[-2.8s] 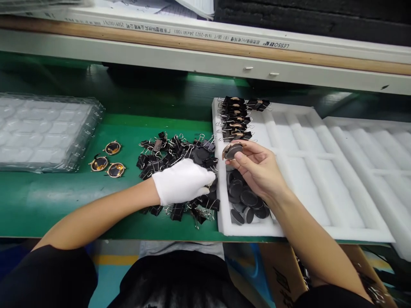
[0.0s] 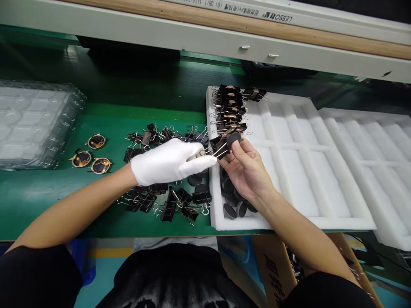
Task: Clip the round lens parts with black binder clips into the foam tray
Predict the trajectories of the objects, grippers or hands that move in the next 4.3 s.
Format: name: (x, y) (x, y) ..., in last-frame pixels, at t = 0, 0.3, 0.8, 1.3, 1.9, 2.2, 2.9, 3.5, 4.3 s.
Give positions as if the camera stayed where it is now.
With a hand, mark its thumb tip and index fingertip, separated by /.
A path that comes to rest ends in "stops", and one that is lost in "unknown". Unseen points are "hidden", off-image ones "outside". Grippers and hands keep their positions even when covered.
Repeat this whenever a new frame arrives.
gold round lens case with black disc: (233, 139) (242, 137) (210, 165) (210, 168) (227, 152) (227, 165) (233, 162) (218, 148) (276, 104)
black binder clip: (220, 147) (238, 150) (208, 182) (202, 182) hidden hidden hidden (233, 148) (288, 104)
black binder clip: hidden hidden (190, 145) (201, 158) (207, 141) (215, 161) (219, 159) (205, 144) (264, 104)
left hand: (211, 160)/(188, 165) (208, 210)/(193, 197) (189, 127)/(175, 151) (211, 170)/(178, 166) (203, 145)/(181, 155) (206, 165)/(180, 168) (214, 165)/(199, 166) (209, 146)/(189, 161) (191, 162)/(193, 145)
right hand: (234, 139)/(233, 137) (248, 129)/(243, 135) (219, 162)/(214, 160) (207, 176)/(206, 167) (220, 154)/(222, 150) (218, 175)/(221, 169) (221, 166)/(225, 158) (230, 161)/(230, 127) (274, 109)/(272, 102)

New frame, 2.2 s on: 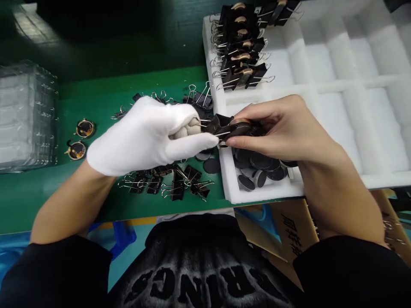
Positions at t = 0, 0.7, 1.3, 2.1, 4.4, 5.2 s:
gold round lens case with black disc: (239, 128) (247, 123) (221, 105) (315, 12) (279, 9) (279, 9)
black binder clip: hidden hidden (245, 100) (337, 5) (290, 10) (290, 10)
black binder clip: (220, 127) (225, 122) (201, 103) (293, 18) (267, 12) (267, 12)
gold round lens case: (95, 156) (95, 156) (95, 156) hidden hidden (104, 124)
left hand: (209, 135)/(175, 144) (219, 133)/(201, 137) (208, 104)/(185, 132) (186, 133)/(189, 110) (101, 148)/(92, 148) (110, 135)/(108, 120)
right hand: (226, 146)/(230, 136) (229, 132)/(234, 120) (243, 122)/(240, 66) (314, 22)/(310, 10) (275, 104)/(267, 94) (239, 127)/(227, 113)

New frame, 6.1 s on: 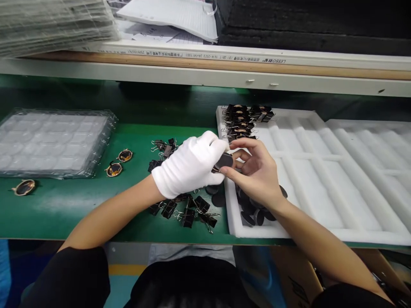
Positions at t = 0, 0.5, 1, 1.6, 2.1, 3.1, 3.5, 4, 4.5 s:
gold round lens case: (221, 163) (224, 168) (226, 172) (231, 185) (234, 181) (242, 158) (241, 160) (259, 144) (247, 148)
dark round disc: (225, 161) (226, 168) (227, 174) (235, 186) (235, 184) (243, 159) (243, 162) (260, 145) (249, 148)
black binder clip: hidden hidden hidden (218, 157) (225, 165) (228, 163) (231, 168) (260, 158) (248, 161)
left hand: (219, 166)/(220, 152) (224, 170)/(210, 173) (164, 145)/(147, 152) (222, 172)/(190, 180) (228, 186)/(188, 172) (224, 177)/(196, 177) (226, 182)/(199, 182) (181, 137)/(161, 149) (188, 142)/(176, 151)
right hand: (220, 169)/(229, 147) (221, 177)/(221, 163) (226, 172)/(225, 167) (231, 188)/(228, 182) (230, 187)/(226, 181) (243, 157)/(242, 150) (241, 165)/(241, 158) (259, 139)/(253, 145) (246, 146)/(242, 147)

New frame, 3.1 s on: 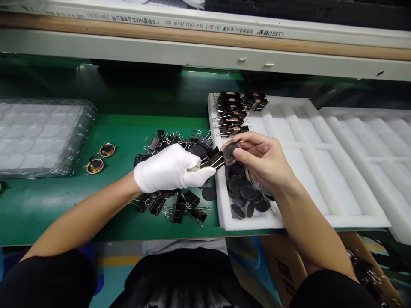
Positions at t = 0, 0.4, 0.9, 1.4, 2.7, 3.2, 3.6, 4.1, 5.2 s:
gold round lens case: (230, 151) (229, 154) (249, 135) (236, 140) (224, 168) (228, 164) (227, 172) (227, 170) (224, 154)
dark round disc: (231, 152) (231, 155) (250, 137) (238, 140) (226, 169) (229, 165) (228, 173) (228, 171) (224, 154)
black binder clip: (216, 157) (218, 162) (249, 150) (236, 154) hidden hidden hidden hidden (239, 153)
black binder clip: hidden hidden hidden hidden (211, 158) (211, 161) (215, 171) (216, 168) (211, 154)
left hand: (211, 173)/(181, 174) (213, 177)/(186, 179) (165, 130)/(143, 143) (175, 134)/(162, 145) (211, 172)/(178, 168) (202, 160)/(172, 165) (208, 174)/(180, 174) (210, 170)/(189, 173) (211, 146)/(214, 145)
right hand: (230, 150)/(230, 143) (229, 159)/(229, 151) (248, 129)/(243, 136) (235, 138)/(231, 139) (218, 175)/(210, 170) (216, 176)/(219, 171) (216, 186)/(216, 183) (214, 182)/(225, 183) (232, 151)/(246, 117)

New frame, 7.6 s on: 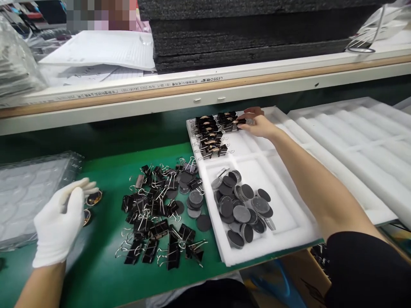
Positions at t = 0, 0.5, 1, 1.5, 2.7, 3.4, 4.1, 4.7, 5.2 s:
gold round lens case: (236, 124) (234, 126) (230, 132) stops
black binder clip: (241, 123) (239, 125) (236, 131) stops
black binder clip: (230, 126) (228, 127) (224, 135) stops
gold round lens case: (93, 198) (93, 198) (95, 200) (104, 202) (178, 205) (199, 185) (197, 199) (198, 197) (202, 192)
dark round disc: hidden hidden hidden (270, 183) (181, 198) (201, 184) (199, 200) (200, 197) (204, 193)
black binder clip: hidden hidden hidden hidden hidden hidden (184, 195) (187, 196) (194, 197)
left hand: (86, 195)/(86, 178) (85, 193)/(88, 179) (108, 216)/(97, 189) (111, 205)/(98, 182) (184, 199)/(184, 164) (174, 220)/(164, 210) (176, 188)/(166, 202) (187, 208)/(161, 214) (191, 212)/(167, 215)
right hand: (237, 126)/(237, 121) (235, 128)/(234, 121) (254, 178)/(248, 169) (263, 184)/(266, 176) (199, 209)/(181, 211) (194, 190)/(202, 180) (193, 209)/(205, 198) (194, 203)/(206, 194) (198, 202)/(201, 188)

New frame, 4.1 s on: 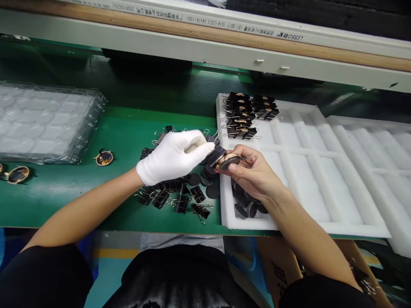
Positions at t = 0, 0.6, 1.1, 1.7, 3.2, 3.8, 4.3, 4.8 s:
gold round lens case: (229, 161) (231, 160) (234, 157) (255, 147) (230, 160) (231, 170) (227, 166) (257, 160)
dark round disc: (231, 163) (231, 161) (235, 159) (257, 148) (231, 161) (231, 170) (227, 166) hidden
black binder clip: (216, 155) (215, 158) (220, 161) (246, 163) hidden hidden (241, 167) (272, 161)
black binder clip: hidden hidden hidden hidden (213, 153) (218, 168) (213, 164) (244, 161)
left hand: (211, 145)/(195, 157) (212, 169)/(185, 168) (213, 174)/(190, 170) (190, 187)/(190, 194) (203, 151)/(177, 155) (212, 171)/(188, 171) (223, 156)/(201, 171) (194, 163)/(199, 141)
right hand: (226, 167)/(233, 163) (226, 163)/(236, 160) (226, 166)/(231, 155) (252, 149)/(250, 150) (224, 165)/(223, 165) (220, 182)/(222, 182) (218, 174)/(226, 139) (260, 160)/(256, 155)

